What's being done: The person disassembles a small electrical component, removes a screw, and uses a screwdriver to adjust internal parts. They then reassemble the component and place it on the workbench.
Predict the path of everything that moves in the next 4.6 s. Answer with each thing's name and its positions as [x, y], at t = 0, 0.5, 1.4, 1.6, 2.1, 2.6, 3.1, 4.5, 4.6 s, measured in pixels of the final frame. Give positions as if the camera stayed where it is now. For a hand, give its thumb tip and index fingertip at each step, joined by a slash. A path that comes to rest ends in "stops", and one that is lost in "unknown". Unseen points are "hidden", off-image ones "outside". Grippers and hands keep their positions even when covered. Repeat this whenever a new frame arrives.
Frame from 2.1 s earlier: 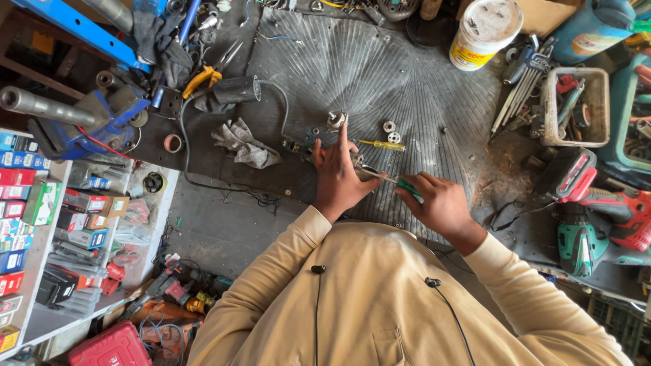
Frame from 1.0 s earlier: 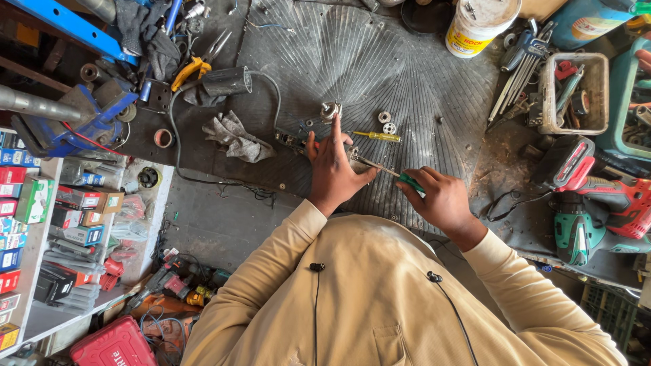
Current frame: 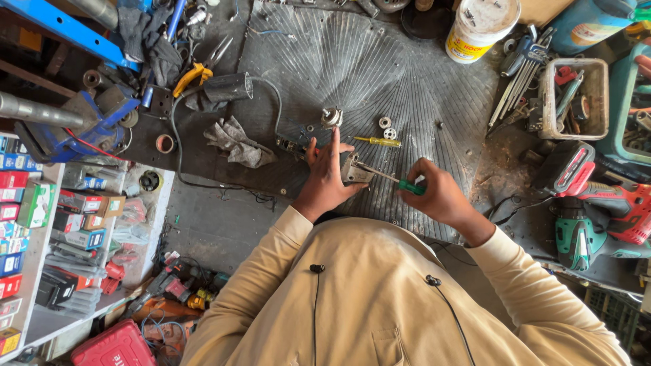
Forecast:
right hand: [397, 194]/[412, 182] [398, 177]/[403, 190] [400, 186]/[413, 179] [401, 179]/[406, 193] [401, 187]/[408, 173] [400, 187]/[408, 176] [393, 194]/[403, 182] [400, 190]/[405, 184] [400, 190]/[408, 181]

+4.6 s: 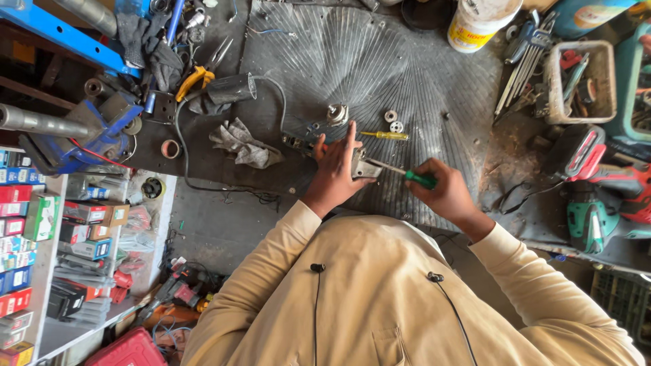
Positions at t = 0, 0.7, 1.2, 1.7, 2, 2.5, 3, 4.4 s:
right hand: [407, 184]/[415, 174] [405, 184]/[407, 176] [397, 185]/[399, 182] [401, 184]/[410, 172] [398, 187]/[399, 186] [396, 186]/[402, 176] stops

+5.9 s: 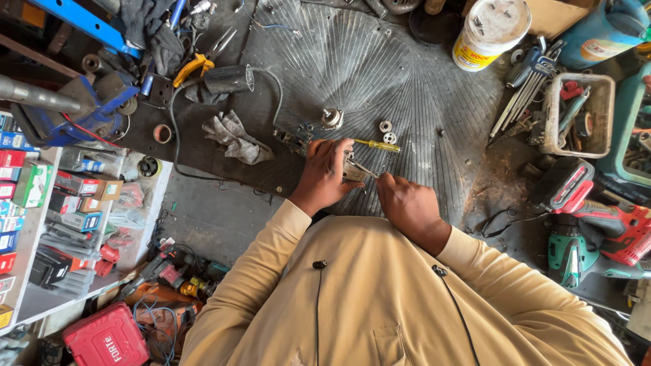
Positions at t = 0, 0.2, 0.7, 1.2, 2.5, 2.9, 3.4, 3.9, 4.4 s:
green-handled screwdriver: [378, 178] [378, 177] [399, 170] [416, 175] [497, 10] [488, 15] [493, 14] [438, 115] [369, 156]
left hand: [365, 186]/[350, 139] [363, 185]/[351, 141] [361, 178]/[346, 141] [341, 200]/[341, 158] [346, 187]/[340, 160] [347, 188]/[341, 161] [347, 187]/[342, 161] [348, 184]/[343, 159] [349, 180]/[347, 158]
right hand: [378, 185]/[386, 187] [377, 182]/[386, 183] [399, 173]/[405, 179] [413, 180]/[419, 188] [486, 26]/[492, 17] [484, 28]/[485, 18] [483, 26]/[489, 10] [426, 124]/[418, 122] [358, 169]/[356, 166]

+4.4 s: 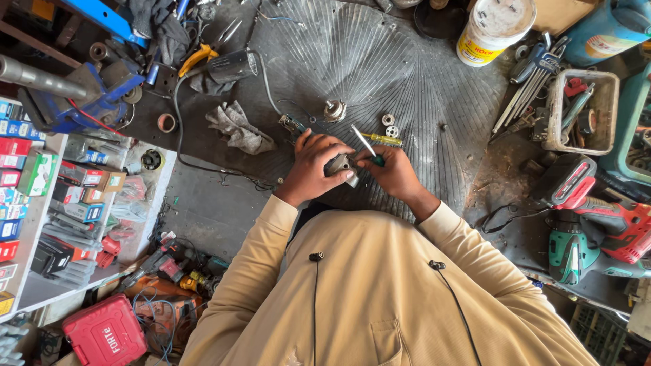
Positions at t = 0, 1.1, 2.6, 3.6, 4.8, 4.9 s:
green-handled screwdriver: [371, 151] [381, 148] [388, 188] [383, 183] stops
left hand: [350, 174]/[349, 153] [361, 172]/[357, 147] [368, 171]/[354, 133] [360, 169]/[351, 131] [357, 188]/[352, 130] [356, 187]/[352, 130]
right hand: [360, 164]/[358, 161] [366, 157]/[367, 156] [386, 200]/[393, 186] [383, 190]/[387, 189] [384, 193]/[395, 184] [386, 183]/[389, 188]

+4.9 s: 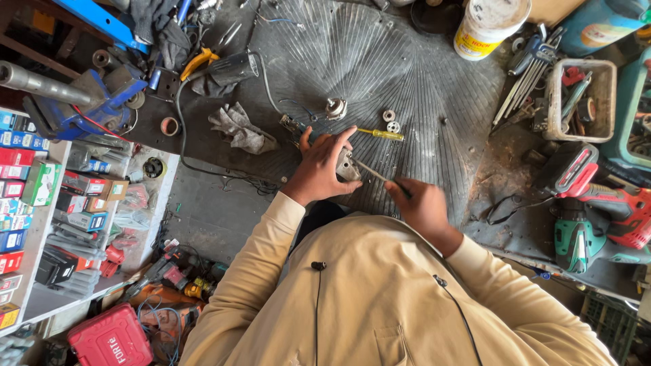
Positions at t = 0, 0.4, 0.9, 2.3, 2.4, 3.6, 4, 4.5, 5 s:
right hand: [388, 180]/[391, 185] [388, 190]/[397, 180] [386, 195]/[388, 193] [393, 182]/[398, 189] [393, 183]/[398, 189] [387, 189]/[398, 183] [391, 185]/[395, 188] unknown

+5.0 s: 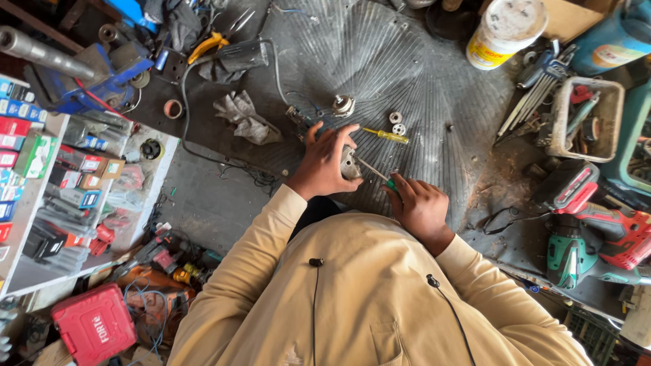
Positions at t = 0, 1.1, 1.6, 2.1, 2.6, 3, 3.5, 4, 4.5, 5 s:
right hand: [389, 190]/[399, 186] [388, 184]/[390, 188] [384, 186]/[391, 188] [386, 187]/[398, 185] [382, 184]/[387, 188] [383, 182]/[388, 186] [384, 188]/[396, 184] [392, 177]/[392, 189] [383, 190]/[393, 183] [390, 184]/[390, 189]

